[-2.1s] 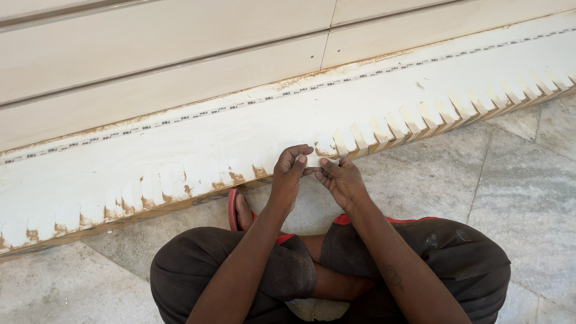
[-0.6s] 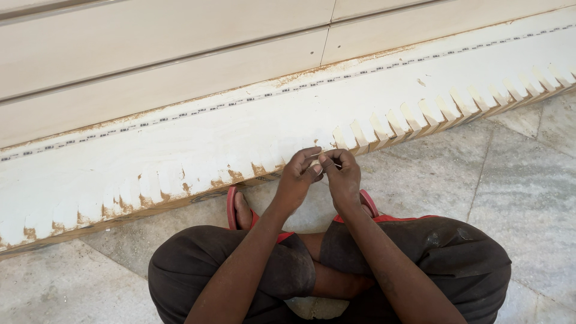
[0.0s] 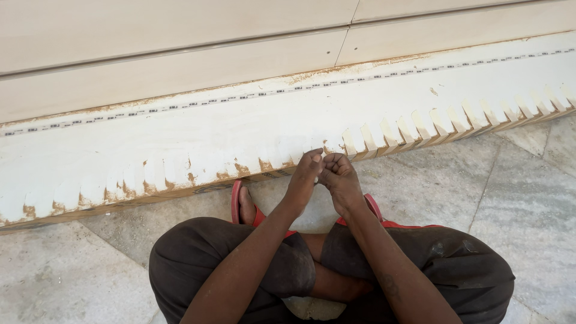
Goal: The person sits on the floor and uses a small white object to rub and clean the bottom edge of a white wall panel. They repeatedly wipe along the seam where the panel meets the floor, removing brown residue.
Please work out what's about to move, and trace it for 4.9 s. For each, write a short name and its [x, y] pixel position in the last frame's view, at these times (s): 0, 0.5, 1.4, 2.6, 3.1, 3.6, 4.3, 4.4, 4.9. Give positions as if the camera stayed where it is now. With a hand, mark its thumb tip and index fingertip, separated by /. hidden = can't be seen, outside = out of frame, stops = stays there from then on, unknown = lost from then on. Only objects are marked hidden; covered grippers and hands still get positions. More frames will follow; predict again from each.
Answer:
strip of masking tape: [349, 142] [349, 142] [349, 142] [349, 142] [361, 146] [354, 165] [342, 172] [334, 165] [328, 159]
left hand: [317, 157]/[322, 151] [324, 158]/[323, 158] [327, 166]/[321, 156] [330, 167]/[326, 157] [330, 164]/[323, 150] [326, 166]/[321, 154] [298, 149]/[315, 149] [294, 147]/[316, 149] [319, 162]/[314, 150]
right hand: [318, 168]/[322, 160] [359, 129]/[358, 126] [355, 136]/[355, 135] [353, 140]/[354, 134] [358, 140]/[358, 135] [356, 170]/[355, 167] [356, 161]/[356, 151] [350, 161]/[352, 150] [334, 162]/[340, 150]

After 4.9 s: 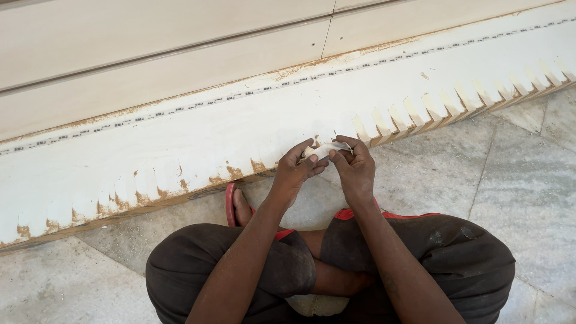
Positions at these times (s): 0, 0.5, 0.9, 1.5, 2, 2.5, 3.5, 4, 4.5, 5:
wadded ball of masking tape: [309, 154] [320, 159] [319, 161] [320, 159] [316, 159] [317, 164] [311, 160] [308, 159] [310, 157] [314, 157]
left hand: [317, 154]/[312, 141] [319, 156]/[324, 148] [311, 151]/[313, 153] [318, 156]/[322, 151] [318, 158]/[319, 151] [311, 157]/[317, 149] [304, 153]/[307, 166] [312, 166]/[316, 148] [314, 163]/[315, 149] [318, 163]/[318, 149]
right hand: [332, 153]/[337, 140] [339, 149]/[344, 148] [331, 158]/[337, 155] [332, 154]/[328, 150] [325, 158]/[321, 150] [310, 173]/[320, 158] [368, 118]/[364, 115] [357, 117]/[356, 117] [358, 117]/[357, 116] [362, 120]/[357, 119]

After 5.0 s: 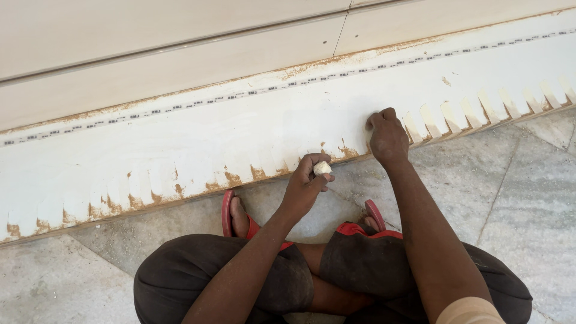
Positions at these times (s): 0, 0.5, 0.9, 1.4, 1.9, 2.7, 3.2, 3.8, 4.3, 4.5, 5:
strip of masking tape: [368, 140] [368, 140] [368, 140] [386, 145] [354, 195] [341, 155] [339, 165] [355, 173] [353, 174] [351, 175] hidden
left hand: [326, 175]/[327, 159] [328, 176]/[329, 160] [330, 175]/[331, 159] [332, 175]/[335, 157] [324, 167]/[330, 154] [317, 161]/[322, 150] [320, 164]/[327, 155] [317, 165]/[315, 160] [320, 166]/[333, 160] [313, 165]/[332, 165] [322, 166]/[329, 165]
right hand: [376, 128]/[370, 126] [377, 127]/[373, 124] [372, 128]/[372, 124] [391, 141]/[390, 142] [358, 187]/[357, 191] [362, 152]/[361, 151] [348, 159]/[354, 156] [345, 167]/[353, 168] [341, 169]/[354, 172] [338, 169]/[351, 172] [333, 168]/[347, 169]

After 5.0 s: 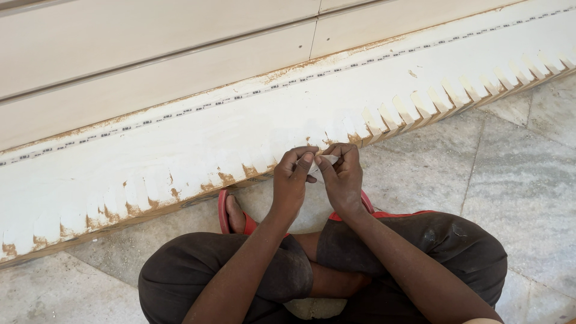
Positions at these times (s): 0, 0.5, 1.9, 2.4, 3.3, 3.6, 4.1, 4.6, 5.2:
wadded ball of masking tape: [312, 164] [302, 170] [293, 177] [297, 183] hidden hidden hidden outside outside
left hand: [309, 154]/[316, 153] [291, 146]/[296, 154] [276, 147]/[293, 153] [289, 152]/[302, 150] [305, 173]/[294, 136] [306, 172]/[321, 165] [449, 183]/[465, 173] outside outside
right hand: [319, 156]/[332, 155] [308, 167]/[313, 165] [298, 178]/[298, 168] [298, 178]/[297, 171] [305, 199]/[302, 149] [303, 172]/[313, 137] [437, 193]/[440, 168] outside outside

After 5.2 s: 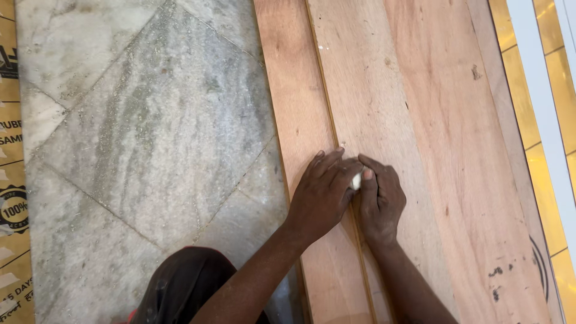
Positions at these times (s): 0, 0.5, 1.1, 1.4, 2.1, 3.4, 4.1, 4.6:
wadded ball of masking tape: [356, 181] [368, 182] [369, 161] [364, 179] [300, 112] hidden hidden hidden
left hand: [354, 187]/[358, 162] [365, 184]/[368, 160] [363, 168]/[366, 146] [361, 180]/[364, 161] [284, 115]/[301, 100] outside outside outside
right hand: [369, 169]/[363, 159] [365, 182]/[370, 173] [361, 185]/[392, 170] [365, 192]/[393, 174] [317, 130]/[338, 97] outside outside outside

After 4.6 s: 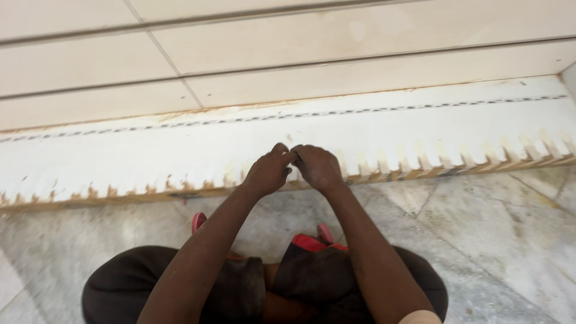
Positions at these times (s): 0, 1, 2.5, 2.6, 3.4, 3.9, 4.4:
strip of masking tape: hidden [207, 169] [207, 169] [207, 169] [207, 169] [207, 166] [196, 171]
left hand: [290, 171]/[296, 157] [215, 165]/[218, 151] [211, 166]/[210, 147] [212, 164]/[210, 146] [213, 160]/[214, 148] [212, 162]/[214, 149] [207, 166]/[207, 151]
right hand: [294, 161]/[296, 157] [241, 155]/[238, 148] [229, 153]/[235, 152] [230, 153]/[235, 153] [227, 155]/[229, 156] [227, 160]/[231, 160] [218, 172]/[219, 170]

